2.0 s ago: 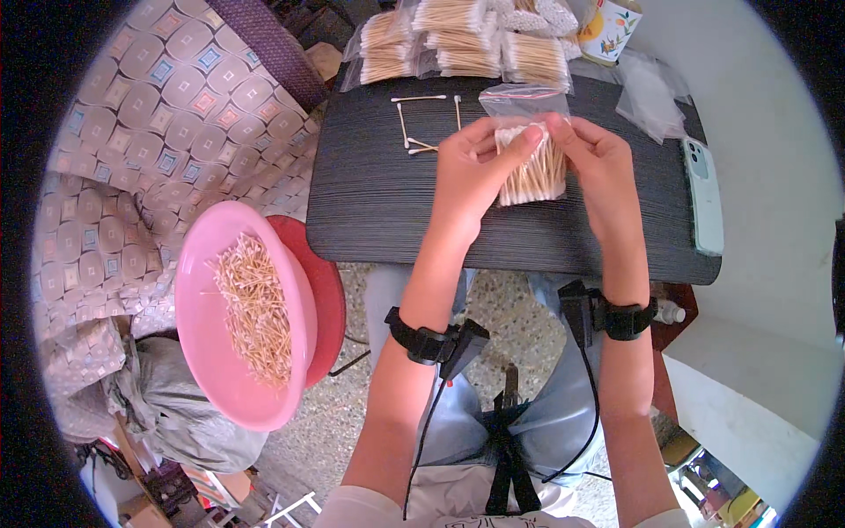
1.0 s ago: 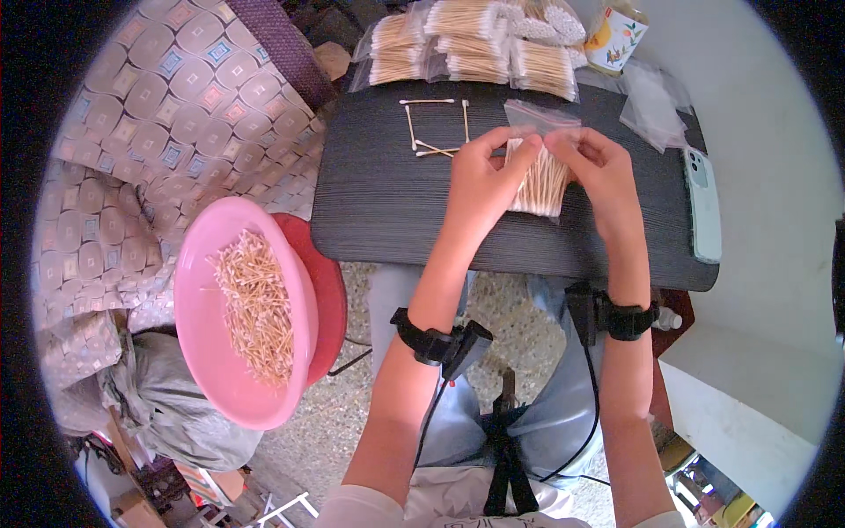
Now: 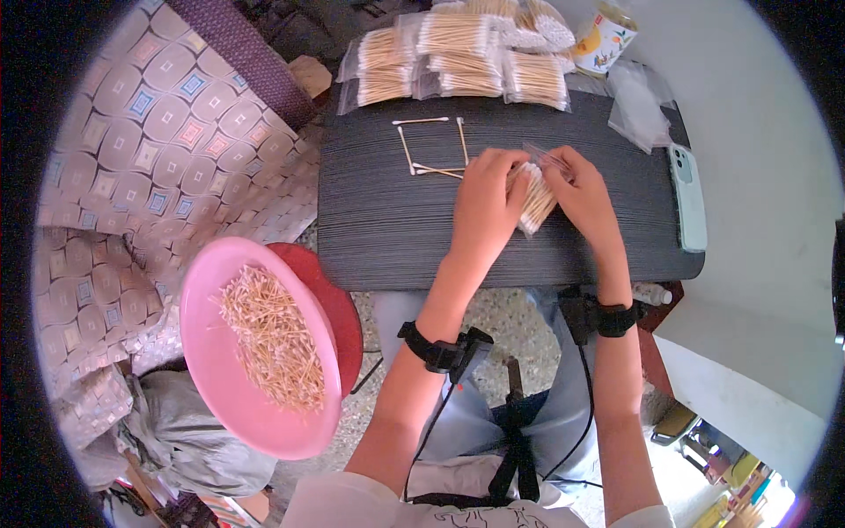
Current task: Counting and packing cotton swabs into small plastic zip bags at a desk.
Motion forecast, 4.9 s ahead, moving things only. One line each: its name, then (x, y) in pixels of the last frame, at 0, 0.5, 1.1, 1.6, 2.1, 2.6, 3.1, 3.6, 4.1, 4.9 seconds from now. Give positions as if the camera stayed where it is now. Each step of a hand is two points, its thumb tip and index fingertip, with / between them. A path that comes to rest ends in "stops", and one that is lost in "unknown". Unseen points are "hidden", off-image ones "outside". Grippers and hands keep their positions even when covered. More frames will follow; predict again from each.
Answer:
clear zip bag of cotton swabs: (535, 193) (528, 191) (518, 186) (520, 184) (528, 183) (530, 179) (525, 179) (517, 169) (514, 171) (508, 170)
small bunch of cotton swabs: (432, 149) (432, 149) (432, 149) (432, 149) (432, 149) (432, 149) (432, 149) (433, 137) (450, 131) (422, 139)
left hand: (525, 174)/(523, 158) (522, 170)/(520, 155) (518, 168)/(512, 152) (517, 168)/(511, 155) (524, 167)/(518, 155) (524, 163)/(517, 152) (523, 162)/(514, 151) (474, 146)/(460, 128) (487, 144)/(431, 97) (469, 143)/(439, 112)
right hand: (548, 167)/(547, 162) (538, 161)/(539, 156) (531, 156)/(532, 156) (531, 149)/(532, 149) (539, 148)/(542, 151) (540, 147)/(540, 147) (536, 145)/(535, 145) (541, 142)/(540, 139) (541, 141)/(542, 134) (533, 139)/(534, 135)

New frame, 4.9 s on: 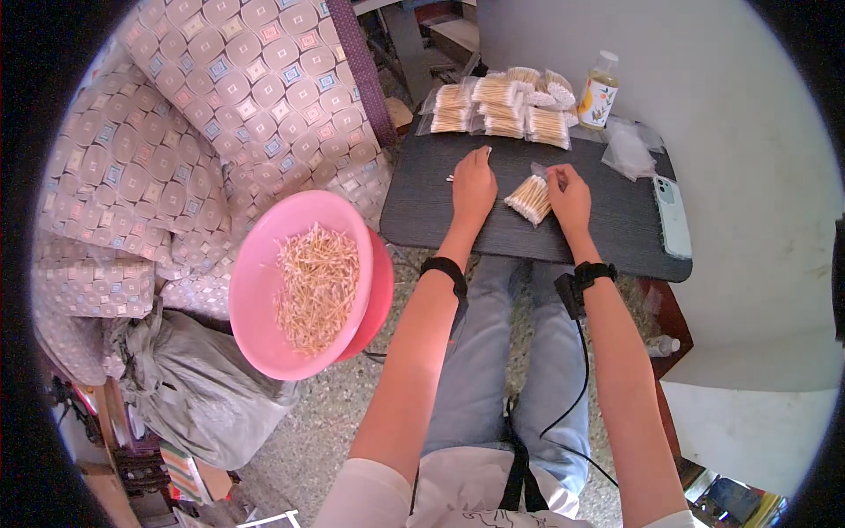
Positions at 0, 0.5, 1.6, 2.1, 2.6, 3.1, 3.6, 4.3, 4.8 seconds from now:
small bunch of cotton swabs: (473, 164) (490, 160) (490, 162) (495, 168) (474, 164) (459, 164) (465, 181) (484, 159) (499, 160)
left hand: (505, 171)/(487, 149) (509, 165)/(471, 142) (498, 176)/(485, 160) (492, 171)/(480, 176) (474, 158)/(467, 165) (455, 161)/(451, 167) (459, 190)/(448, 191) (485, 168)/(476, 169) (496, 172)/(484, 175)

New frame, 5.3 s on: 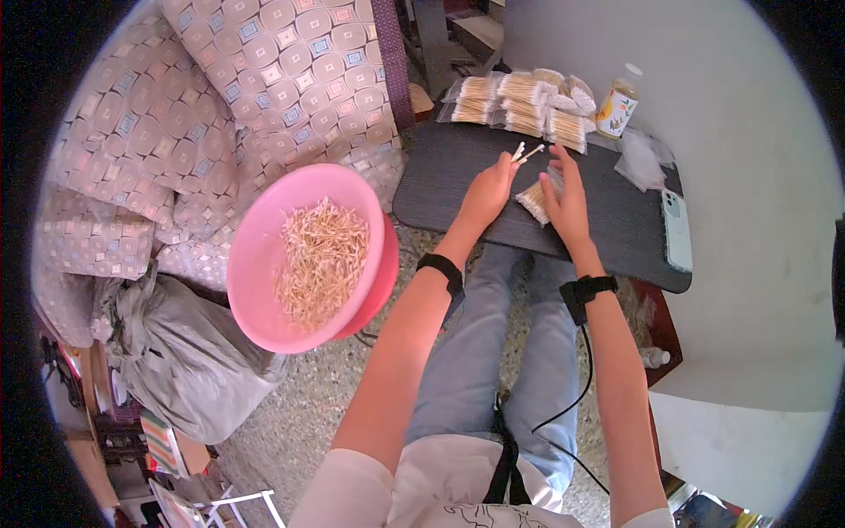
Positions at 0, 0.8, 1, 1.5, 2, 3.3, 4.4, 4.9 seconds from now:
clear zip bag of cotton swabs: (537, 199) (536, 199) (536, 199) (536, 199) (536, 199) (571, 199) (560, 200) (558, 200)
small bunch of cotton swabs: (522, 157) (523, 165) (524, 168) (535, 176) (562, 171) (593, 197) (581, 206) (582, 202)
left hand: (516, 164)/(506, 168) (524, 173)/(514, 171) (527, 174)/(518, 170) (527, 179)/(520, 180) (531, 174)/(524, 165) (575, 215)/(573, 183) (553, 193)/(553, 178) (553, 194)/(554, 177)
right hand: (543, 174)/(556, 146) (531, 167)/(530, 156) (534, 168)/(534, 162) (547, 172)/(544, 173) (578, 170)/(574, 171) (609, 199)/(603, 198) (597, 203)/(591, 205) (598, 200)/(592, 202)

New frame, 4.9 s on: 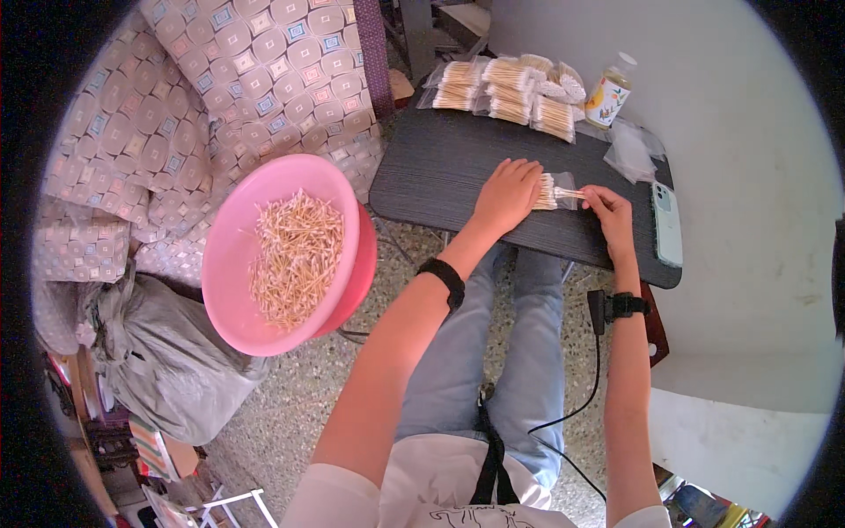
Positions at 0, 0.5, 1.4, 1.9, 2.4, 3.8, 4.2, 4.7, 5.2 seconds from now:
right hand: (586, 191)/(580, 193) (579, 197)/(575, 199) (579, 191)/(575, 191) (556, 191)/(554, 188) (555, 202)/(554, 190) (547, 208)/(551, 191) (540, 205)/(550, 185) (532, 208)/(550, 180) (530, 208)/(550, 176)

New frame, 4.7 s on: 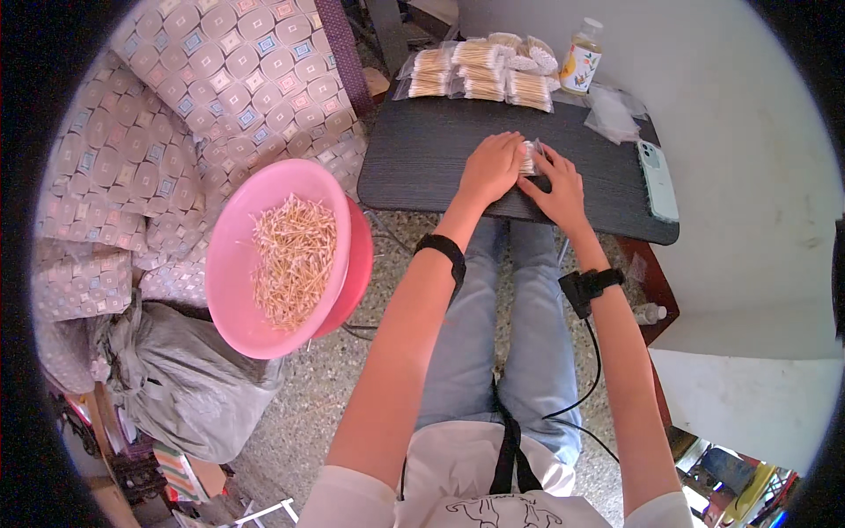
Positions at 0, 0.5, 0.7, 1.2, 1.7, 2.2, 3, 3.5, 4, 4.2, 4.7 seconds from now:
left hand: (522, 147)/(518, 138) (523, 147)/(519, 137) (522, 147)/(518, 138) (520, 147)/(515, 138) (523, 146)/(514, 134) (521, 146)/(510, 135) (530, 161)/(522, 150) (521, 148)/(523, 142) (519, 154)/(522, 147) (520, 154)/(523, 150) (531, 154)/(533, 152)
right hand: (518, 181)/(532, 152) (516, 181)/(531, 147) (517, 184)/(528, 150) (516, 185)/(526, 157) (523, 180)/(530, 168) (530, 171)/(530, 159) (565, 156)/(566, 152) (542, 159)/(538, 152) stops

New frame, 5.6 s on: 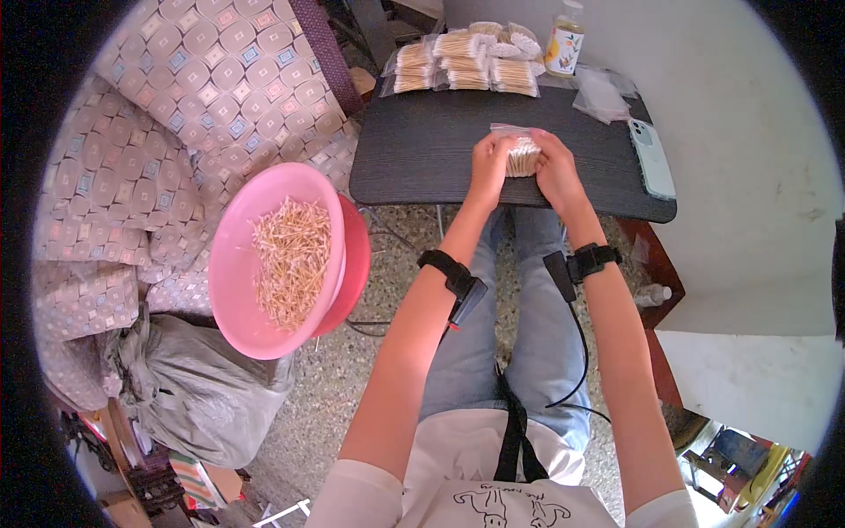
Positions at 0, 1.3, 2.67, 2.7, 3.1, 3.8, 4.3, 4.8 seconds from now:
left hand: (511, 133)/(521, 137) (499, 125)/(517, 136) (507, 132)/(506, 129) (508, 133)/(508, 130) (513, 135)/(514, 131) (519, 140)/(518, 136) (524, 138)/(521, 136) (526, 135)/(524, 134)

